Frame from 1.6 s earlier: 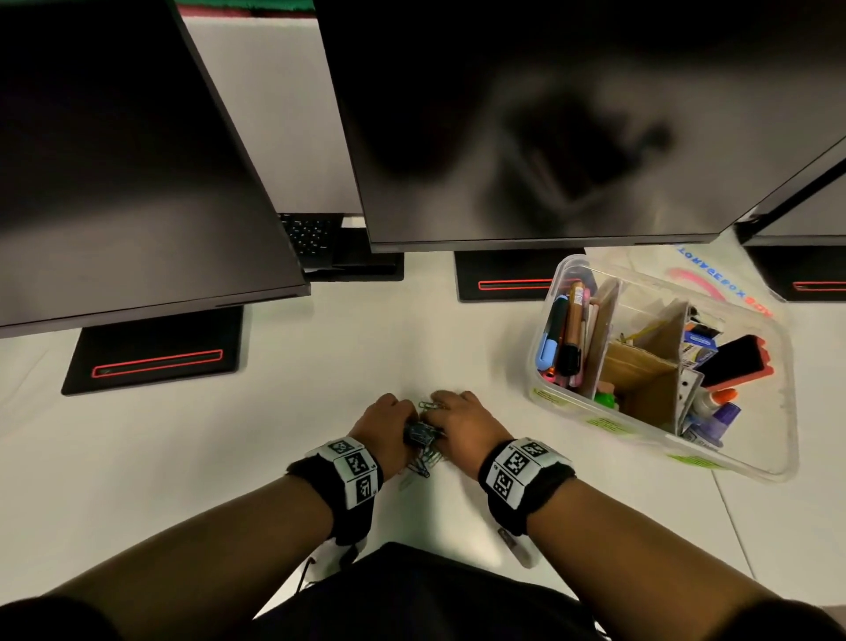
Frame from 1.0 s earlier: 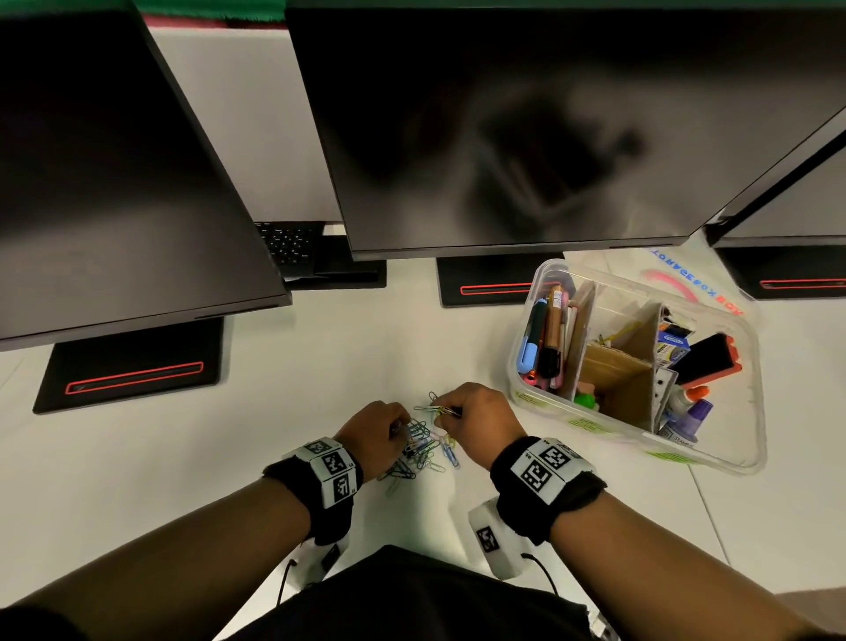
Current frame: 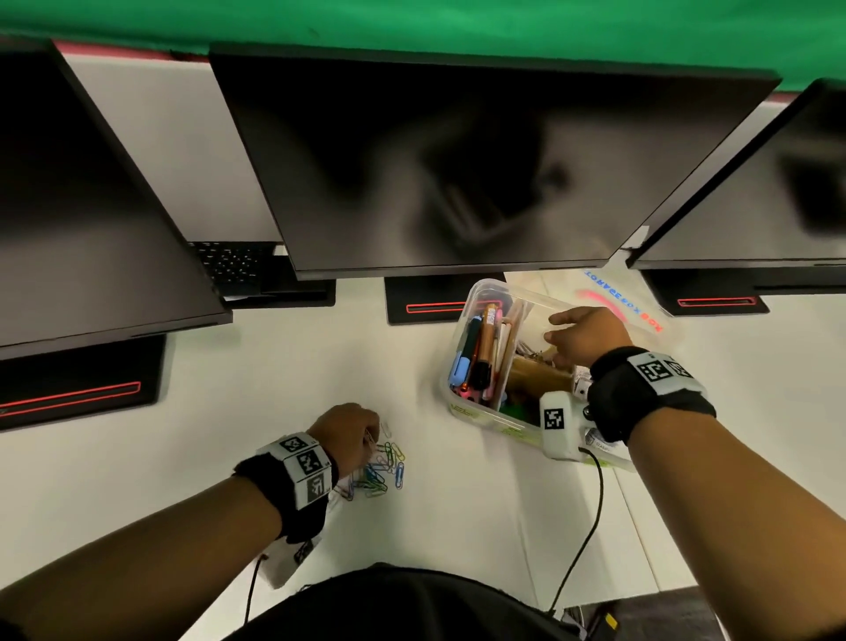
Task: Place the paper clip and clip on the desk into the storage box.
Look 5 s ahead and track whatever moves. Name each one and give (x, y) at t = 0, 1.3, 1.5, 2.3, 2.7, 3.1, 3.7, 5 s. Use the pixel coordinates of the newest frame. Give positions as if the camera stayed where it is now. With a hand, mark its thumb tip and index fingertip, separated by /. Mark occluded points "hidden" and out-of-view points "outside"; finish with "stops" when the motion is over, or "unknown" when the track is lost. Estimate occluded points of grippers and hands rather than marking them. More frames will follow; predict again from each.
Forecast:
bunch of colored paper clips: (378, 469) (378, 469) (378, 469) (378, 469) (365, 450) (368, 452) (368, 447) (546, 322)
left hand: (371, 441)/(377, 436) (555, 345)/(564, 331) (529, 319)/(543, 318) (333, 517)/(335, 429) (362, 464)/(355, 435) (363, 502)/(353, 425) (364, 442)/(363, 438) (556, 325)/(554, 320)
right hand: (543, 339)/(545, 324) (615, 468)/(595, 448) (615, 465)/(597, 449) (389, 508)/(400, 421) (363, 470)/(365, 420) (372, 491)/(370, 421) (372, 444)/(371, 447) (564, 328)/(556, 326)

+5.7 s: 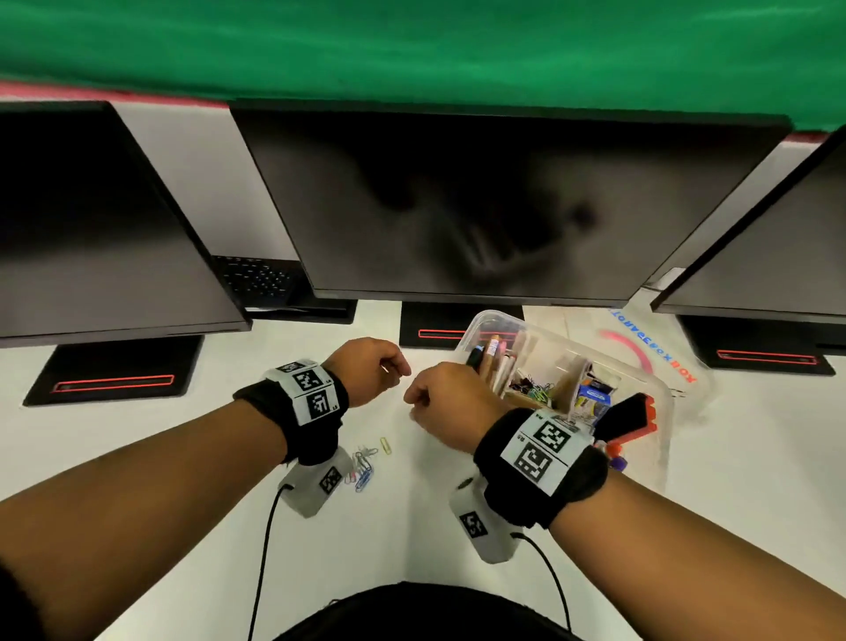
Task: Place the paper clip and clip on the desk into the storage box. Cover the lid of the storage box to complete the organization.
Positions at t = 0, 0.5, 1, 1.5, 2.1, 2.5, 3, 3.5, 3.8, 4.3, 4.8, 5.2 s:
clear plastic storage box: (568, 394) (568, 394) (568, 394) (568, 394) (568, 394) (568, 394) (568, 394) (568, 394) (543, 416) (533, 419) (491, 425) (471, 422)
clear lid with pink handle: (634, 348) (634, 348) (634, 348) (634, 348) (634, 348) (634, 348) (634, 348) (634, 348) (634, 348) (634, 348) (634, 348) (640, 364)
few silver paper clips: hidden hidden hidden (361, 467) (393, 456) (475, 373) (561, 355) hidden hidden hidden hidden hidden
small paper clip: hidden hidden hidden hidden (383, 489) (397, 469) (396, 474) (397, 480) (398, 483) (456, 344) hidden hidden
left hand: (394, 373)/(407, 372) (357, 497)/(352, 437) (348, 454)/(359, 433) (336, 457)/(348, 447) (384, 498)/(379, 464) (386, 477)/(386, 474) (396, 463)/(391, 459) (398, 514)/(394, 494) (391, 480)/(394, 480) (457, 345)/(455, 342) (447, 370)/(448, 361) (378, 402)/(380, 363)
right hand: (415, 401)/(404, 395) (394, 460)/(392, 438) (362, 461)/(363, 460) (370, 459)/(367, 460) (393, 452)/(396, 451) (474, 385)/(475, 391) (555, 365)/(561, 371) (579, 357)/(581, 360) (648, 381)/(649, 366) (653, 377)/(627, 363) (630, 406)/(630, 383) (625, 439)/(629, 420)

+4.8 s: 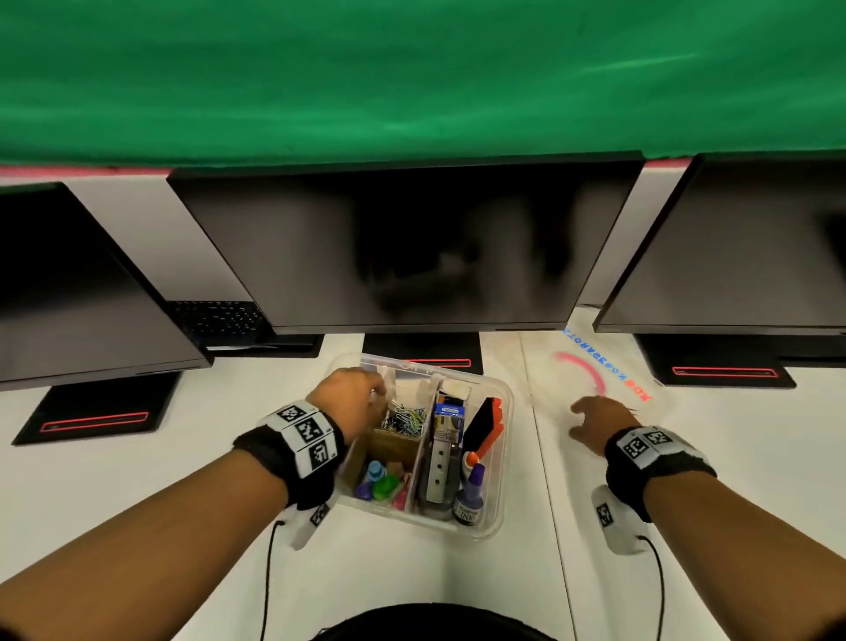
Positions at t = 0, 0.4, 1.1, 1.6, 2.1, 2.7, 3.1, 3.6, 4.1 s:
clear plastic storage box: (423, 447) (410, 444) (408, 440) (419, 448) (403, 446) (404, 452) (403, 453) (399, 447) (399, 441)
clear lid with pink handle: (595, 374) (596, 384) (570, 383) (529, 309) (408, 420) (412, 433) (410, 435) (406, 428) (404, 425)
left hand: (379, 395)/(384, 386) (317, 427)/(323, 391) (311, 442)/(319, 407) (368, 362)/(355, 330) (308, 373)/(302, 370) (313, 403)/(305, 386) (313, 417)/(299, 400) (303, 411)/(292, 399) (359, 428)/(353, 377)
right hand: (571, 425)/(576, 402) (573, 459)/(579, 439) (635, 404)/(627, 394) (600, 233)/(587, 243) (486, 386)/(504, 386) (500, 436)/(514, 406) (498, 429)/(511, 406) (495, 439)/(503, 439) (456, 399)/(468, 362)

